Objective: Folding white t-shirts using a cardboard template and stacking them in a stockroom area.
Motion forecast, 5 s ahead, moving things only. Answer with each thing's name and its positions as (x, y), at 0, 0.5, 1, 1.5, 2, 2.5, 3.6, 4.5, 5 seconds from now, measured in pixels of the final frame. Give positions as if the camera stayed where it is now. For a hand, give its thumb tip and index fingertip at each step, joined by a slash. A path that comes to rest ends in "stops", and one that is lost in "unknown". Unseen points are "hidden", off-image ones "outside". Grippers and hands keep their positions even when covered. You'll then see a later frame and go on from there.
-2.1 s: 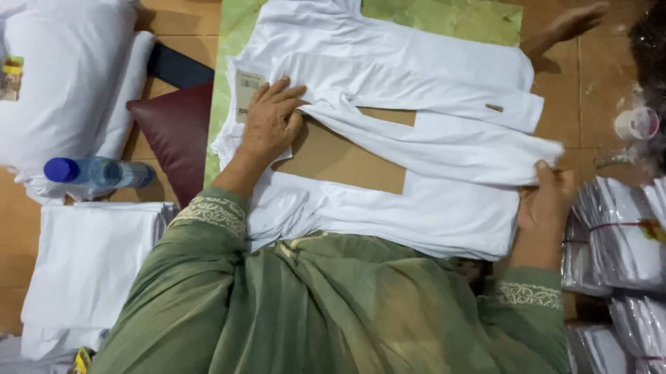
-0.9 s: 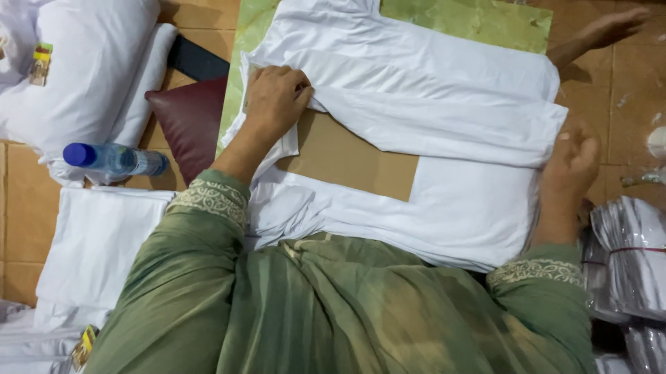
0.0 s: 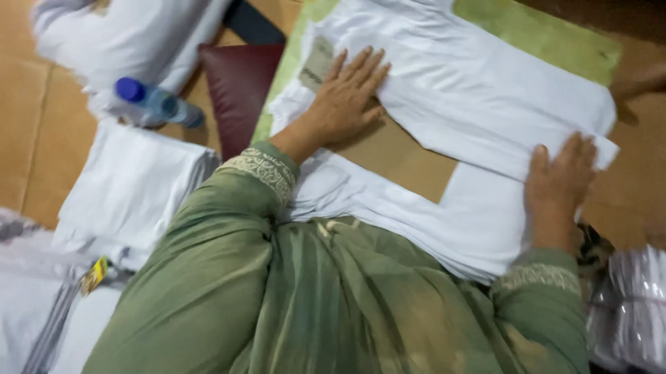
white long-sleeved t-shirt: (458, 135) (450, 139) (430, 136) (434, 133) (453, 139) (465, 154) (436, 155) (433, 144) (436, 154)
left hand: (383, 112)/(390, 64) (297, 160)/(282, 145) (305, 150)/(302, 148) (270, 207)/(280, 203) (279, 173)/(292, 179) (305, 110)/(338, 107) (330, 77)/(349, 96) (314, 74)/(327, 99) (305, 86)/(317, 105)
right hand: (542, 148)/(581, 135) (337, 158)/(340, 116) (324, 154)/(322, 126) (324, 151)/(320, 121) (341, 145)/(334, 122) (527, 250)/(524, 237) (502, 174)/(518, 153) (650, 103)/(609, 96) (582, 210)/(586, 206)

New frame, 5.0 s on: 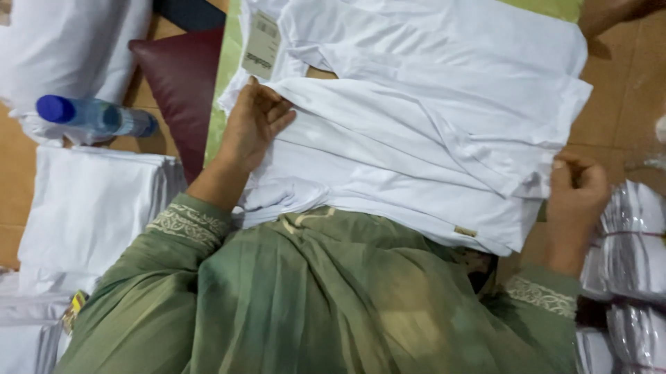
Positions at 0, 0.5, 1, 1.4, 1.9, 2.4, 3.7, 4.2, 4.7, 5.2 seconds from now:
white long-sleeved t-shirt: (406, 130) (420, 131) (419, 131) (417, 130) (420, 127) (420, 126) (399, 126) (411, 124) (422, 121) (409, 125)
brown cardboard template: (323, 74) (323, 74) (323, 74) (323, 74) (323, 74) (323, 74) (323, 74) (323, 74) (329, 68) (307, 68)
left hand: (253, 79)/(271, 98) (258, 78)/(273, 96) (261, 78)/(275, 95) (263, 79)/(277, 95) (262, 79)/(276, 94) (265, 82)/(277, 95) (232, 89)/(243, 92) (258, 91)/(295, 114) (302, 85)/(302, 71) (275, 94)/(279, 81)
right hand: (560, 163)/(563, 159) (526, 186)/(544, 186) (519, 185)/(523, 189) (571, 174)/(571, 178) (611, 141)/(649, 128) (565, 124)/(590, 104) (359, 166)/(359, 139) (375, 156)/(369, 148) (361, 199)/(351, 190) (387, 154)/(381, 139)

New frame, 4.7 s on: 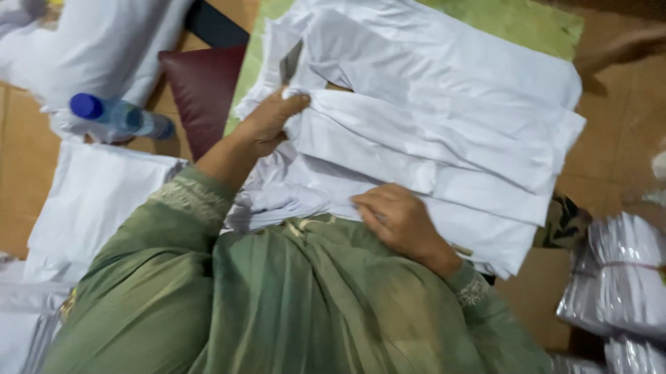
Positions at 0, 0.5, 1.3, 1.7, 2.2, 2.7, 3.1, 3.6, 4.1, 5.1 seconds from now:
white long-sleeved t-shirt: (421, 140) (406, 142) (414, 133) (416, 134) (415, 133) (416, 134) (409, 133) (281, 133) (38, 215) (103, 207)
brown cardboard template: (338, 87) (318, 85) hidden hidden hidden hidden hidden hidden hidden hidden
left hand: (312, 101)/(313, 88) (287, 104)/(292, 94) (348, 130)/(346, 137) (356, 125)/(352, 136) (353, 126)/(352, 137) (354, 141)/(349, 143) (352, 136)/(349, 138) (217, 172)/(224, 163) outside (87, 268)/(88, 260)
right hand: (359, 207)/(351, 198) (387, 169)/(382, 155) (347, 151)/(361, 109) (351, 137)/(358, 104) (351, 175)/(359, 171) (341, 182)/(343, 162) (429, 138)/(444, 106) (456, 148)/(475, 123) (450, 151)/(467, 147) (448, 150)/(462, 131)

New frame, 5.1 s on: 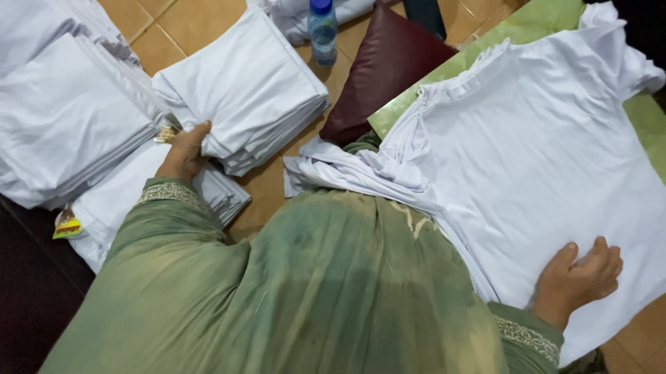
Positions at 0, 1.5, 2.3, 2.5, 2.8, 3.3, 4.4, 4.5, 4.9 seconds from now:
white long-sleeved t-shirt: (541, 171) (541, 171) (541, 171) (541, 171) (541, 171) (536, 109) (587, 121) (591, 123) (597, 126)
brown cardboard template: hidden outside outside outside (642, 230) (535, 191) (525, 177) (522, 178) (518, 176)
left hand: (210, 121)/(206, 114) (445, 143)/(470, 123) (442, 150)/(463, 129) (441, 141)/(460, 115) (430, 118)/(441, 87) (433, 110)/(429, 98) (460, 141)/(462, 126) (455, 143)/(462, 124) (463, 134)/(459, 121)
right hand: (572, 246)/(597, 241) (500, 358)/(529, 372) outside outside (525, 249)/(521, 232) (589, 229)/(627, 220) (556, 218)/(566, 215) stops

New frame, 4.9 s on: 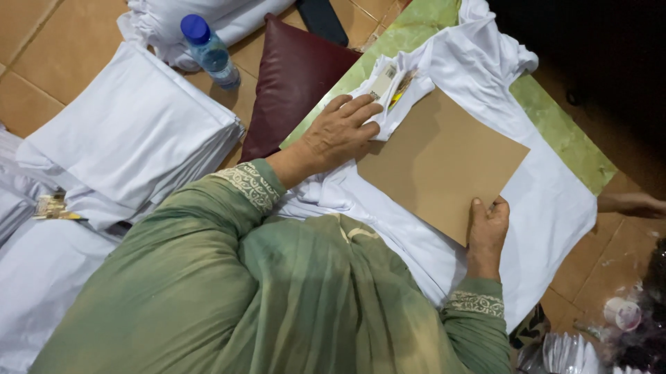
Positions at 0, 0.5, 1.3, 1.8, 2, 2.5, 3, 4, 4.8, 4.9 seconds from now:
white long-sleeved t-shirt: (494, 112) (497, 114) (518, 135) (522, 130) (525, 133) (532, 143) (536, 150) (549, 159) (503, 164) (503, 165)
brown cardboard template: (442, 164) (444, 163) (446, 165) (475, 192) stops
left hand: (380, 140)/(372, 129) (380, 137)/(377, 134) (373, 165)/(387, 143) (381, 154)/(379, 141) (409, 105)/(416, 80) (389, 77)/(396, 47) (437, 75)/(419, 57) (493, 56)/(484, 57) (398, 137)/(402, 134) (397, 137)/(402, 134)
right hand: (478, 199)/(488, 192) (478, 198)/(489, 191) (490, 190)/(509, 174) (389, 144)/(395, 118) (385, 147)/(407, 116) (386, 148)/(403, 119) (392, 149)/(409, 122) (394, 151)/(412, 125) (514, 177)/(511, 162) (540, 189)/(537, 181)

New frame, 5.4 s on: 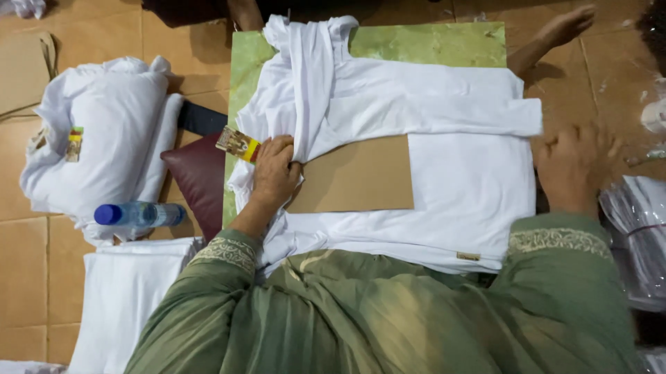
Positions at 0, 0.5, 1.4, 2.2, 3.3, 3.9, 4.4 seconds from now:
white long-sleeved t-shirt: (401, 116) (380, 117) (386, 116) (399, 154) (391, 146) (363, 148) (379, 150)
left hand: (293, 163)/(297, 151) (295, 166)/(295, 156) (296, 160)/(300, 158) (291, 159)/(298, 152) (325, 154)/(313, 118) (270, 213)/(257, 203) (253, 215)/(260, 213)
right hand: (546, 144)/(558, 148) (489, 112)/(490, 105) (334, 97)/(324, 104) (556, 140)/(577, 119) (463, 118)/(489, 95) (369, 172)/(368, 134) (293, 207)/(278, 186)

